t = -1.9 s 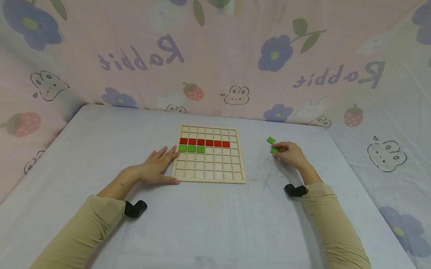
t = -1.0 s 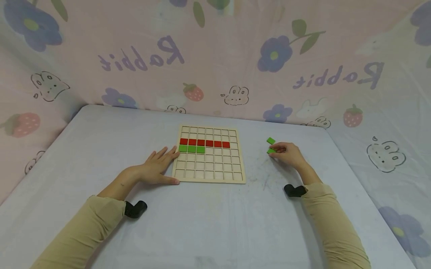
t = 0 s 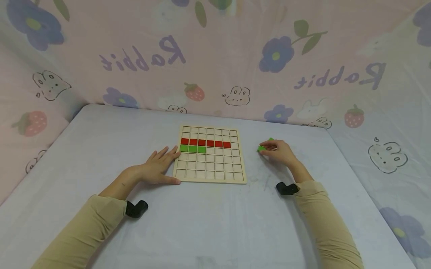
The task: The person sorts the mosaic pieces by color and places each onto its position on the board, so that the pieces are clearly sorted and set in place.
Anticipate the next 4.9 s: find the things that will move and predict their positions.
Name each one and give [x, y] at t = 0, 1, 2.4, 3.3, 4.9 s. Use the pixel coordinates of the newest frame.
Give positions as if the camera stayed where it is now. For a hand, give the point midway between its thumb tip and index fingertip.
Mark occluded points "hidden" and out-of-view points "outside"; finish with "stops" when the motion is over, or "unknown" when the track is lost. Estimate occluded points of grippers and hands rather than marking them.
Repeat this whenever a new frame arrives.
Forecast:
green square mosaic tile: [261, 149] [248, 147] [234, 145] [224, 144] [212, 150]
right hand: [263, 148] [249, 148] [234, 145] [224, 145] [212, 150]

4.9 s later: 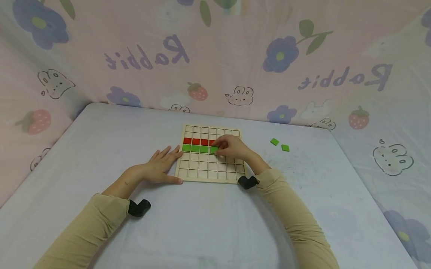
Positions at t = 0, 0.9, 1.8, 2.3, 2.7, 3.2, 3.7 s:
right hand: [215, 150] [215, 150] [232, 147] [239, 147] [246, 146] [252, 145] [258, 143]

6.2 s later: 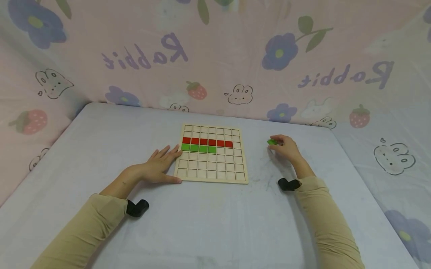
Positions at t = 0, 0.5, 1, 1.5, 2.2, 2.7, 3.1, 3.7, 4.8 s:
green square mosaic tile: [271, 142] [270, 143] [269, 144] [265, 144] [259, 146] [254, 144] [249, 144] [242, 145] [229, 147]
right hand: [273, 142] [274, 144] [273, 144] [269, 144] [262, 145] [256, 144] [251, 144] [245, 145] [231, 148]

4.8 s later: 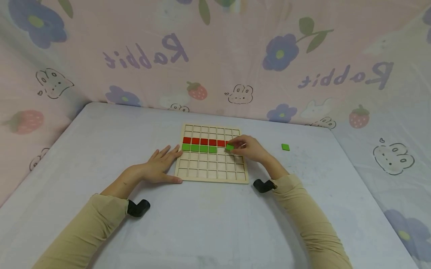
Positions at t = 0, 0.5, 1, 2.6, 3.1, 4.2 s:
green square mosaic tile: [230, 147] [226, 150] [223, 151] stops
right hand: [232, 148] [228, 151] [225, 151] [235, 145] [245, 144] [264, 143]

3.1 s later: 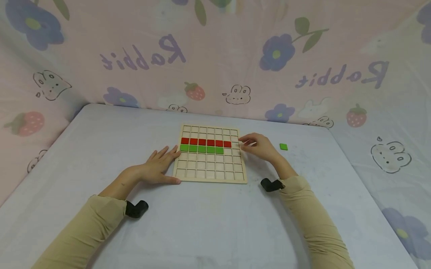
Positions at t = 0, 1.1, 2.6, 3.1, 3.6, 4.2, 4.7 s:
green square mosaic tile: [284, 146] [284, 146] [284, 146] [283, 147] [279, 148] [277, 150] [274, 149]
right hand: [243, 144] [262, 142] [280, 145] [280, 146] [281, 148] [280, 149] [276, 148]

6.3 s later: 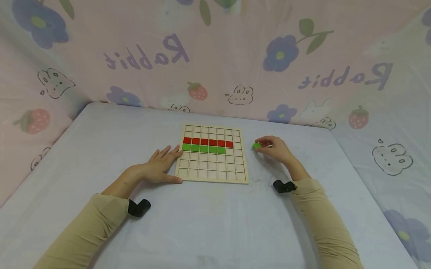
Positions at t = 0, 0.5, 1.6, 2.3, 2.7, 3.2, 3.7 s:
green square mosaic tile: [257, 146] [250, 147] [237, 149] [232, 151] stops
right hand: [259, 146] [252, 147] [239, 150] [235, 152] stops

